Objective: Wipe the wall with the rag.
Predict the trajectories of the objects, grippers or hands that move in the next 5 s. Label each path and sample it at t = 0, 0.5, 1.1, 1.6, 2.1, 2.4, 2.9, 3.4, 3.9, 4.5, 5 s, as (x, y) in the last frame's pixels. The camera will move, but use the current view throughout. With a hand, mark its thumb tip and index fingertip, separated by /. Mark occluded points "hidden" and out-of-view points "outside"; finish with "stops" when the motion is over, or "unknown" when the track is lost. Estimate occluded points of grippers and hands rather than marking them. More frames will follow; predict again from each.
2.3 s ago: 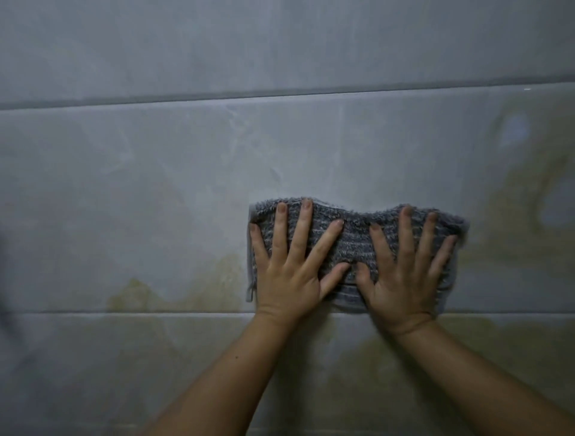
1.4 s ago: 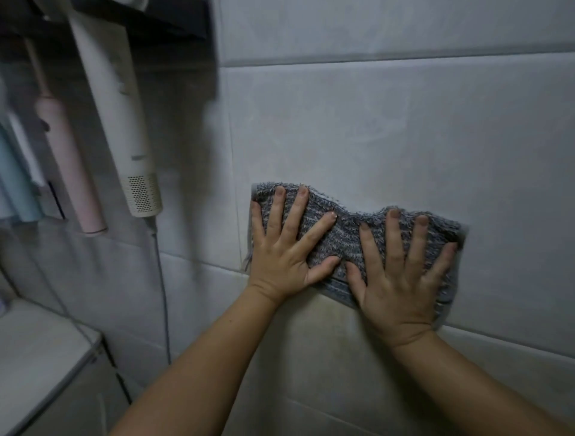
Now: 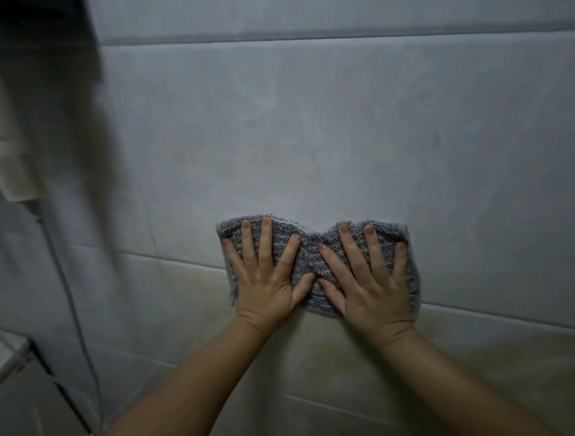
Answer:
gray striped rag: (317, 268) (454, 281) outside outside outside outside outside outside outside outside outside
left hand: (311, 267)/(293, 227) (452, 282)/(446, 236) outside outside outside outside outside outside outside outside outside
right hand: (321, 273)/(327, 238) (459, 286)/(484, 250) outside outside outside outside outside outside outside outside outside

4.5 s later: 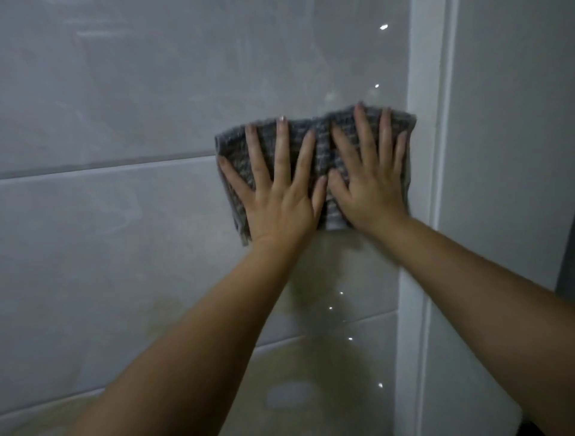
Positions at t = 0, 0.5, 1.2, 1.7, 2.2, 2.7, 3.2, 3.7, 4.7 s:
gray striped rag: (320, 174) (287, 258) (102, 311) (27, 372) (160, 342) (288, 288) (328, 316) (308, 204) (219, 348)
left hand: (320, 180)/(303, 138) (286, 263)/(271, 225) (96, 316)/(57, 280) (32, 373)/outside (175, 345)/(139, 314) (294, 289)/(276, 257) (325, 322)/(318, 290) (310, 209)/(291, 170) (215, 357)/(203, 324)
right hand: (330, 174)/(337, 129) (303, 249)/(313, 214) (117, 304)/(112, 266) (52, 365)/(33, 332) (185, 334)/(174, 302) (302, 282)/(299, 252) (337, 308)/(345, 276) (320, 204)/(329, 167) (234, 342)/(243, 310)

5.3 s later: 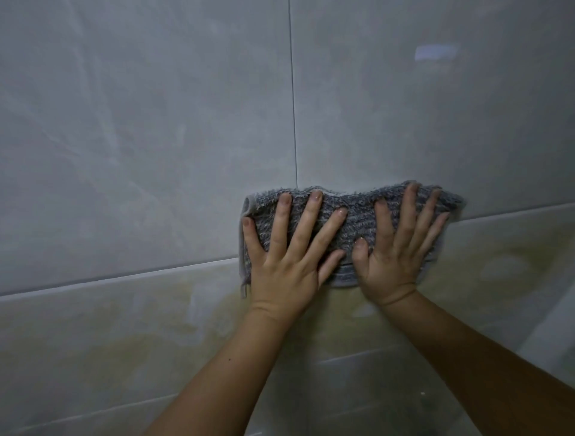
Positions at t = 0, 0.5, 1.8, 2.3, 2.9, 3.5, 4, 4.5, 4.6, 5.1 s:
gray striped rag: (346, 236) (342, 246) (389, 281) (457, 271) (514, 253) (546, 248) (457, 268) (357, 304) (349, 315) (392, 319)
left hand: (338, 245)/(334, 208) (335, 250)/(324, 216) (395, 291)/(386, 254) (473, 278)/(473, 243) (534, 259)/(546, 225) (561, 255)/outside (464, 280)/(469, 247) (358, 316)/(347, 285) (349, 324)/(337, 295) (400, 320)/(389, 295)
right hand: (363, 230)/(381, 194) (359, 240)/(372, 204) (396, 285)/(405, 256) (467, 269)/(485, 239) (527, 253)/(550, 217) (555, 250)/outside (465, 269)/(491, 241) (365, 303)/(377, 279) (355, 314)/(364, 291) (406, 315)/(410, 297)

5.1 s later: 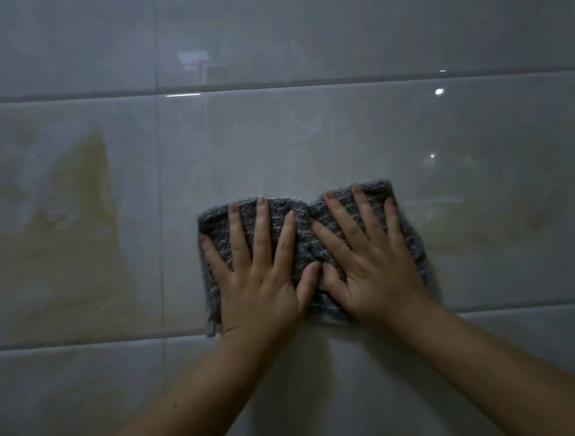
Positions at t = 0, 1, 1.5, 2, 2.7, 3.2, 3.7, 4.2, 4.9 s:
gray striped rag: (310, 259) (517, 239) (359, 258) (250, 274) (190, 397) (175, 382) (222, 429) (292, 333) (278, 261)
left hand: (320, 258)/(295, 212) (506, 246)/(495, 197) (352, 265)/(338, 218) (233, 279)/(232, 233) (217, 363)/(239, 291) (148, 339)/(177, 334) (205, 353)/(243, 386) (169, 259)/(181, 258) (233, 258)/(233, 221)
right hand: (332, 256)/(324, 212) (517, 241)/(534, 197) (369, 259)/(376, 208) (264, 271)/(263, 223) (212, 285)/(188, 298) (199, 305)/(204, 312) (224, 267)/(224, 284) (335, 242)/(343, 235) (317, 237)/(326, 221)

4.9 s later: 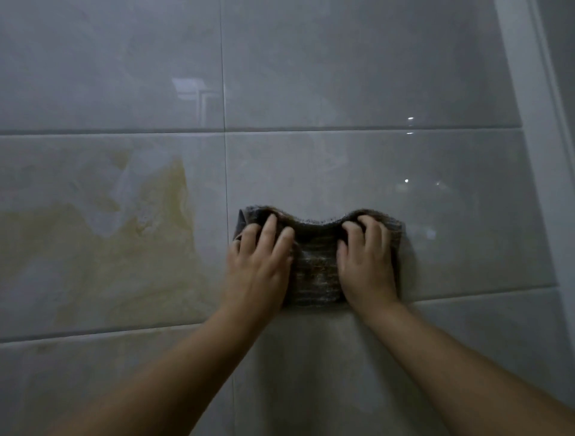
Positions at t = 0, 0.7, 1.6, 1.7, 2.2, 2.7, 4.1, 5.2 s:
gray striped rag: (317, 259) (297, 190) (318, 225) (337, 224) (458, 221) (464, 249) (143, 177) (88, 180)
left hand: (286, 256)/(284, 229) (283, 196)/(270, 157) (314, 227)/(299, 189) (337, 225)/(322, 187) (453, 222)/(434, 186) (447, 254)/(434, 215) (120, 178)/(116, 141) (63, 180)/(58, 140)
right hand: (345, 241)/(350, 230) (309, 190)/(315, 158) (329, 230)/(326, 196) (351, 228)/(348, 195) (468, 223)/(469, 189) (469, 251)/(475, 218) (144, 171)/(158, 138) (86, 177)/(105, 141)

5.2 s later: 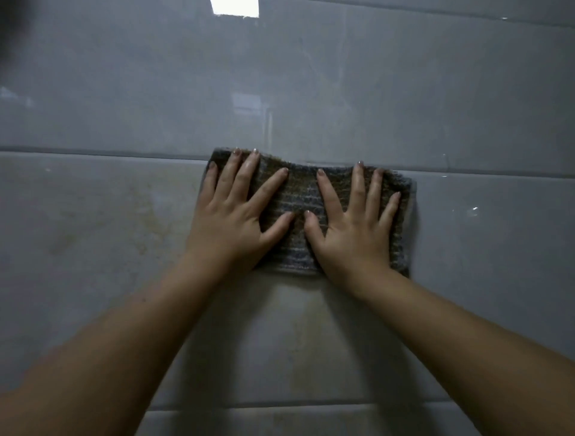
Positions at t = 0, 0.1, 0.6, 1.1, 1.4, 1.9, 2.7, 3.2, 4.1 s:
gray striped rag: (305, 216) (284, 203) (253, 205) (207, 213) (168, 247) (100, 165) (65, 224) (8, 335) (103, 356)
left hand: (284, 215)/(276, 170) (261, 202)/(253, 158) (231, 202)/(223, 158) (171, 208)/(163, 164) (128, 253)/(123, 202) (57, 161)/(53, 113) (15, 229)/(1, 176) outside (76, 358)/(68, 300)
right hand: (309, 214)/(323, 174) (286, 203)/(300, 165) (252, 204)/(269, 163) (192, 206)/(211, 161) (160, 248)/(174, 200) (79, 164)/(91, 116) (41, 223)/(52, 170) outside/(5, 285) (109, 358)/(115, 301)

